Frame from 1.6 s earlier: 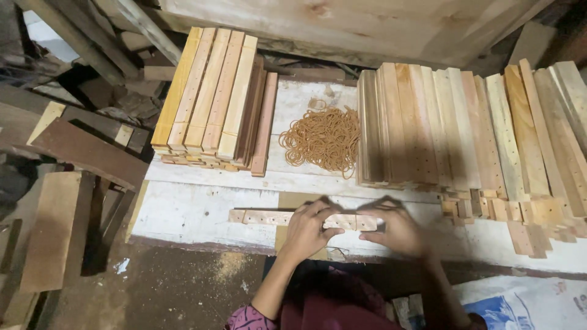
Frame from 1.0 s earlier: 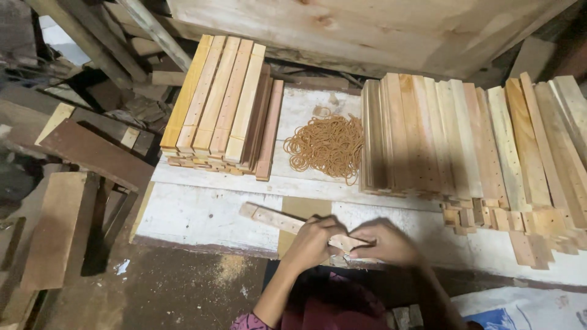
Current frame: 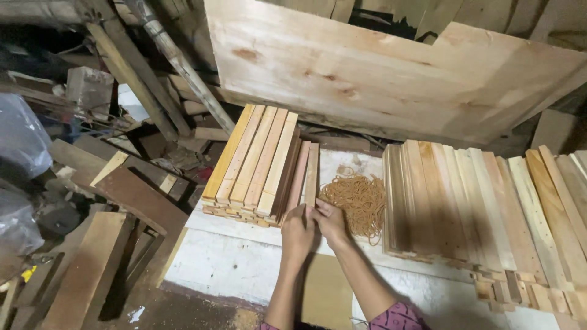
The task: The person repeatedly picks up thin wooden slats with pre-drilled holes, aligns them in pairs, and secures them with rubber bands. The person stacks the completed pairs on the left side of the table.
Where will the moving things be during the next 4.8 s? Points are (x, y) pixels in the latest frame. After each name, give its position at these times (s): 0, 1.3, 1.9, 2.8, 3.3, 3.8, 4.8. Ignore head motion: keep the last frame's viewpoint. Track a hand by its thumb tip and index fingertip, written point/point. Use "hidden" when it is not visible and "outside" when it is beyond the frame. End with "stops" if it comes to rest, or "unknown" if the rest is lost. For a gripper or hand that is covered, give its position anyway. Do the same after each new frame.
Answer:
pale drilled wooden slat pair: hidden hidden hidden outside outside outside (353, 278)
left hand: (310, 213)/(304, 207) (321, 205)/(322, 192) (337, 222)/(335, 193) (580, 294)/outside outside outside (292, 271)/(279, 263)
right hand: (312, 212)/(316, 199) (334, 185)/(336, 182) (339, 196)/(345, 188) outside outside outside (412, 303)/(424, 286)

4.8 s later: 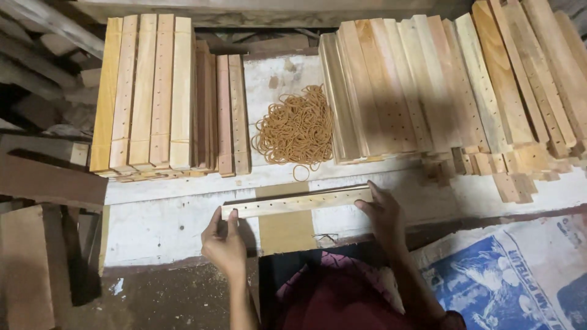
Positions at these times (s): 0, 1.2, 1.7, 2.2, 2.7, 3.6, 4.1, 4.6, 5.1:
pale drilled wooden slat pair: (298, 202) (292, 203) (289, 205) (291, 200) (292, 201) (294, 204) (294, 214) (289, 213) (295, 212)
tan rubber band: (301, 172) (297, 175) (311, 199) (358, 195) (363, 194) (351, 199) (347, 213) (341, 213) (308, 231)
left hand: (235, 213)/(219, 209) (265, 210)/(260, 203) (301, 196)/(300, 182) (350, 207)/(338, 182) (341, 206)/(331, 187) (336, 210)/(326, 189) (342, 223)/(333, 203) (337, 224)/(332, 203) (299, 244)/(272, 224)
right hand: (359, 206)/(369, 185) (301, 168)/(304, 172) (320, 193)/(320, 189) (361, 199)/(366, 197) (353, 210)/(358, 176) (385, 201)/(371, 192) (352, 217)/(351, 197) (341, 229)/(335, 203) (305, 221)/(297, 201)

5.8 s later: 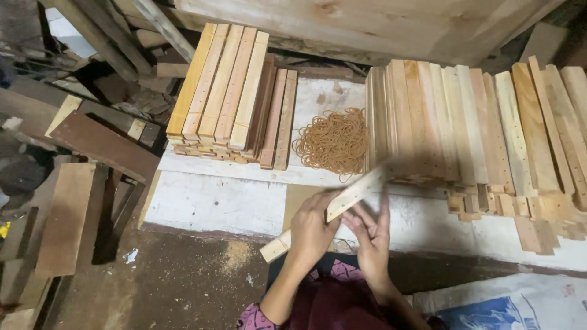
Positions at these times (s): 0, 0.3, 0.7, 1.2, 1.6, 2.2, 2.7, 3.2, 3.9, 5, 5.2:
pale drilled wooden slat pair: (326, 213) (310, 206) (304, 204) (302, 205) (302, 206) (302, 206) (302, 206) (302, 210) (310, 196) (313, 197) (308, 207)
tan rubber band: (282, 243) (258, 209) (256, 204) (255, 205) (254, 205) (254, 205) (254, 205) (252, 207) (256, 203) (258, 202) (253, 207)
tan rubber band: hidden hidden (348, 178) (348, 183) (348, 206) (355, 229) (367, 227) (366, 220) (340, 198) (351, 195) (351, 208)
left hand: (335, 218)/(337, 192) (313, 215)/(323, 199) (323, 218)/(323, 200) (327, 218)/(324, 198) (351, 209)/(346, 191) (350, 218)/(348, 208) (366, 230)/(362, 212) (340, 219)/(334, 201) (344, 203)/(335, 183) (345, 203)/(347, 184) (345, 217)/(348, 200)
right hand: (355, 223)/(382, 192) (372, 211)/(383, 195) (358, 206)/(366, 192) (351, 188)/(347, 180) (351, 210)/(350, 205) (364, 235)/(364, 226) (380, 233)/(365, 229) (357, 229)/(362, 197) (343, 216)/(352, 212) (397, 215)/(384, 198) (382, 206)/(372, 188)

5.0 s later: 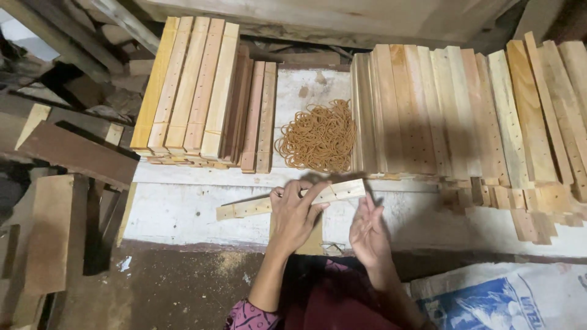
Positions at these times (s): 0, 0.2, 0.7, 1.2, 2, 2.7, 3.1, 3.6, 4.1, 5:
pale drilled wooden slat pair: (292, 201) (290, 210) (292, 220) (286, 223) (245, 95) (241, 93) (252, 110) stops
pink and yellow wooden slat pair: hidden hidden hidden hidden hidden hidden hidden outside outside (326, 213)
tan rubber band: (334, 192) (335, 205) (343, 223) (342, 237) hidden hidden hidden hidden hidden hidden
left hand: (326, 203)/(328, 183) (328, 217)/(331, 199) (330, 232)/(326, 213) (330, 248)/(331, 230) (255, 123)/(258, 124) (250, 126)/(252, 125) (314, 155)/(319, 136) (551, 190)/(570, 179) (572, 166)/(547, 186) (277, 209)/(255, 193)
right hand: (382, 209)/(368, 192) (367, 201)/(356, 182) (345, 234)/(341, 210) (341, 251)/(339, 231) (254, 139)/(255, 123) (244, 140)/(245, 127) (310, 173)/(309, 155) (571, 197)/outside (579, 180)/outside (392, 217)/(397, 203)

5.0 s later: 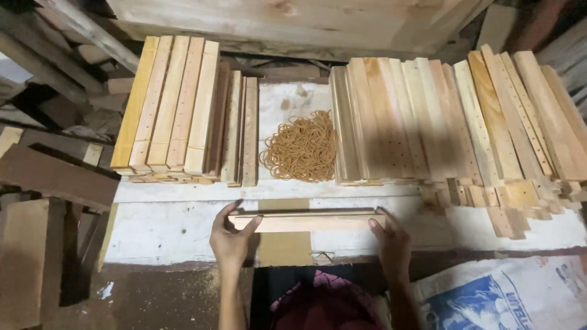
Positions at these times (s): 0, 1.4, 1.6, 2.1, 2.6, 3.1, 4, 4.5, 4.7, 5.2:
pink and yellow wooden slat pair: (307, 222) (301, 214) (297, 215) (297, 214) (300, 215) (273, 211) (268, 212) (271, 212) (272, 212) (267, 206)
tan rubber band: hidden hidden hidden hidden hidden hidden (317, 169) (343, 197) (341, 202) (310, 215)
left hand: (260, 220)/(238, 205) (241, 228)/(234, 213) (241, 230)/(232, 214) (239, 228)/(231, 214) (240, 228)/(231, 214) (212, 230)/(203, 216) (310, 220)/(308, 199) (311, 218)/(309, 199) (311, 218)/(310, 199) (306, 208)/(300, 190)
right hand: (373, 223)/(377, 210) (365, 212)/(373, 210) (362, 211)/(370, 207) (357, 216)/(368, 204) (365, 221)/(370, 207) (333, 215)/(337, 194) (317, 171)/(318, 164) (352, 201)/(354, 196) (338, 210)/(346, 195) (312, 244)/(304, 248)

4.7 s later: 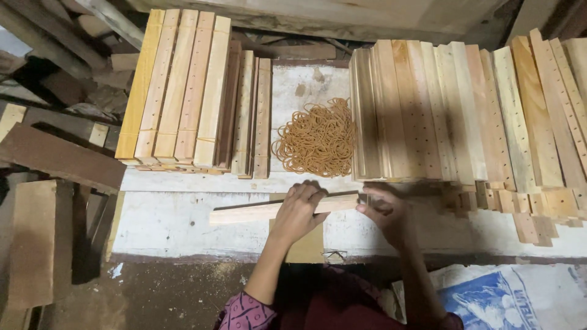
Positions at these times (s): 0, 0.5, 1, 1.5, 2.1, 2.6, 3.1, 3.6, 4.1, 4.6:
pink and yellow wooden slat pair: (285, 209) (283, 206) (283, 217) (287, 223) (277, 223) (278, 208) (321, 214) (280, 215) (276, 210) (272, 216)
tan rubber band: (358, 201) (324, 215) (337, 213) (341, 228) (334, 230) (301, 237) (260, 246) (222, 226) (223, 220) (218, 224)
tan rubber band: hidden hidden hidden hidden hidden hidden hidden hidden (330, 156) (337, 224)
left hand: (326, 216)/(324, 197) (323, 208)/(317, 189) (327, 222)/(323, 205) (326, 232)/(326, 217) (319, 233)/(318, 213) (303, 238)/(279, 220) (313, 225)/(322, 198) (274, 224)/(285, 203) (278, 221)/(286, 199) (336, 227)/(337, 210)
right hand: (354, 209)/(363, 193) (326, 245)/(317, 248) (357, 211)/(357, 192) (345, 239)/(339, 215) (327, 240)/(320, 211) (309, 234)/(306, 215) (348, 219)/(346, 199) (349, 200)/(349, 190) (324, 159)/(324, 159) (349, 222)/(345, 212)

